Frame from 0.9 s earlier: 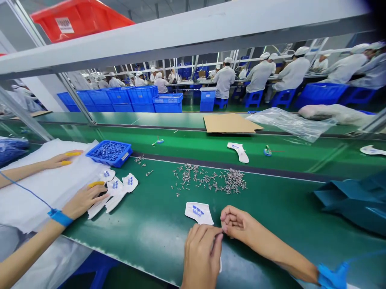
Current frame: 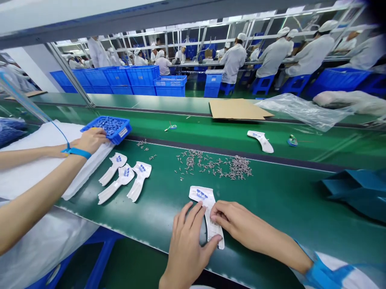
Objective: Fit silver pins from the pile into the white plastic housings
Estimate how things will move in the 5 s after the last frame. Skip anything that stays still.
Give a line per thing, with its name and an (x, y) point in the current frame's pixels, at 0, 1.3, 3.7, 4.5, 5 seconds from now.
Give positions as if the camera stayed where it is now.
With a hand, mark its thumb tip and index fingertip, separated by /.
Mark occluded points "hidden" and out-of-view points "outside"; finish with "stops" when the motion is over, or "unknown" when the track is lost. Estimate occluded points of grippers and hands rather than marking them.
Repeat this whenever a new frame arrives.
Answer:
white plastic housing: (208, 209) (207, 208) (260, 142) stops
white plastic housing: (139, 178) (139, 178) hidden (205, 211) (202, 211)
right hand: (212, 215)/(215, 224) (211, 215)/(216, 210) (221, 181)/(218, 184) (213, 220)/(205, 214) (212, 218)/(204, 214)

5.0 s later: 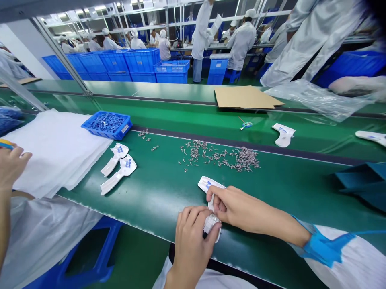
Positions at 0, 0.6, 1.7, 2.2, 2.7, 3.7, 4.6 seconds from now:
white plastic housing: (211, 205) (211, 206) (229, 118) (358, 128) stops
white plastic housing: (119, 174) (119, 174) (122, 177) (181, 204) (182, 207) (185, 218) (184, 213)
left hand: (215, 223)/(215, 215) (216, 224)/(215, 217) (122, 190)/(117, 183) (181, 221)/(178, 211) unknown
right hand: (219, 210)/(210, 206) (219, 207)/(210, 202) (228, 132)/(226, 132) (188, 170)/(185, 171) (189, 170)/(187, 173) (193, 212)/(197, 221) (198, 210)/(198, 208)

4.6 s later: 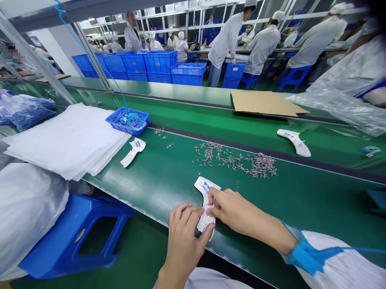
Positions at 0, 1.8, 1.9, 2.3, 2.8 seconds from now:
white plastic housing: (207, 205) (316, 121) stops
white plastic housing: (133, 152) hidden (227, 203) stops
right hand: (211, 209)/(211, 207) (215, 163)/(212, 166) (218, 168)/(216, 174) (226, 213)/(223, 210) (226, 210)/(231, 221)

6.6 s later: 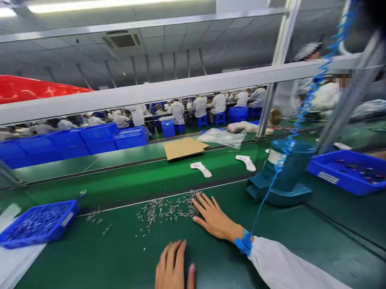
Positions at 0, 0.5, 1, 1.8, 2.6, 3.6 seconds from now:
left hand: (186, 255)/(184, 237) (192, 212)/(185, 197) (198, 206)/(192, 195) (202, 211)/(188, 194) (195, 221)/(187, 205) (192, 202)/(192, 196)
right hand: (193, 216)/(191, 199) (202, 208)/(200, 193) (202, 204)/(197, 191) (211, 199)/(213, 187) (202, 219)/(198, 203) (196, 205)/(192, 196)

